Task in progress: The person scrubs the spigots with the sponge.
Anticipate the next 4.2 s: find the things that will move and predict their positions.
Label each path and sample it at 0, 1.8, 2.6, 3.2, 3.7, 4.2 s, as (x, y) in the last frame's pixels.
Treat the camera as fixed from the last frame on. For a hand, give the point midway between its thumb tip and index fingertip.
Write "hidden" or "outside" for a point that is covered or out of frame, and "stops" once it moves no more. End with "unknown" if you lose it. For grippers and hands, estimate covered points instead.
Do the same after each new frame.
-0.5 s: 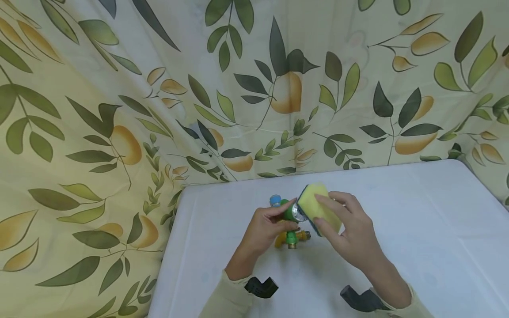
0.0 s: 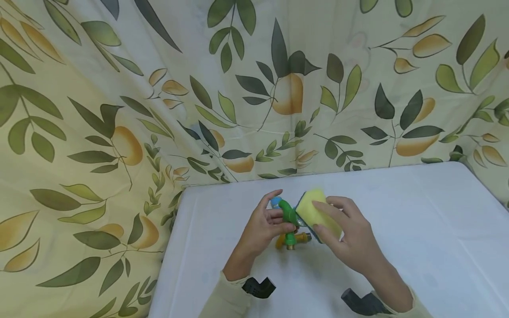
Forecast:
green spigot: (290, 221) (287, 216) (282, 208) (280, 207) (279, 205) (293, 215)
yellow sponge with green scouring side: (315, 213) (311, 214) (315, 213) (314, 204) stops
left hand: (299, 208) (294, 205) (286, 213) (284, 214) (287, 203) (300, 210)
right hand: (324, 215) (322, 217) (324, 210) (323, 203) (325, 203) (321, 201)

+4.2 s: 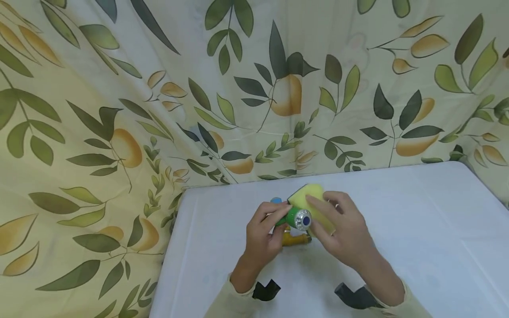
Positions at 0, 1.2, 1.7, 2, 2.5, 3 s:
green spigot: (293, 216) (277, 204) (282, 212) (285, 212) (266, 192) (272, 184)
yellow sponge with green scouring side: (312, 204) (323, 199) (317, 201) (321, 196) (328, 202) (332, 214)
left hand: (300, 212) (284, 201) (290, 210) (292, 212) (271, 187) (277, 185)
right hand: (320, 202) (330, 200) (321, 206) (321, 201) (333, 200) (337, 210)

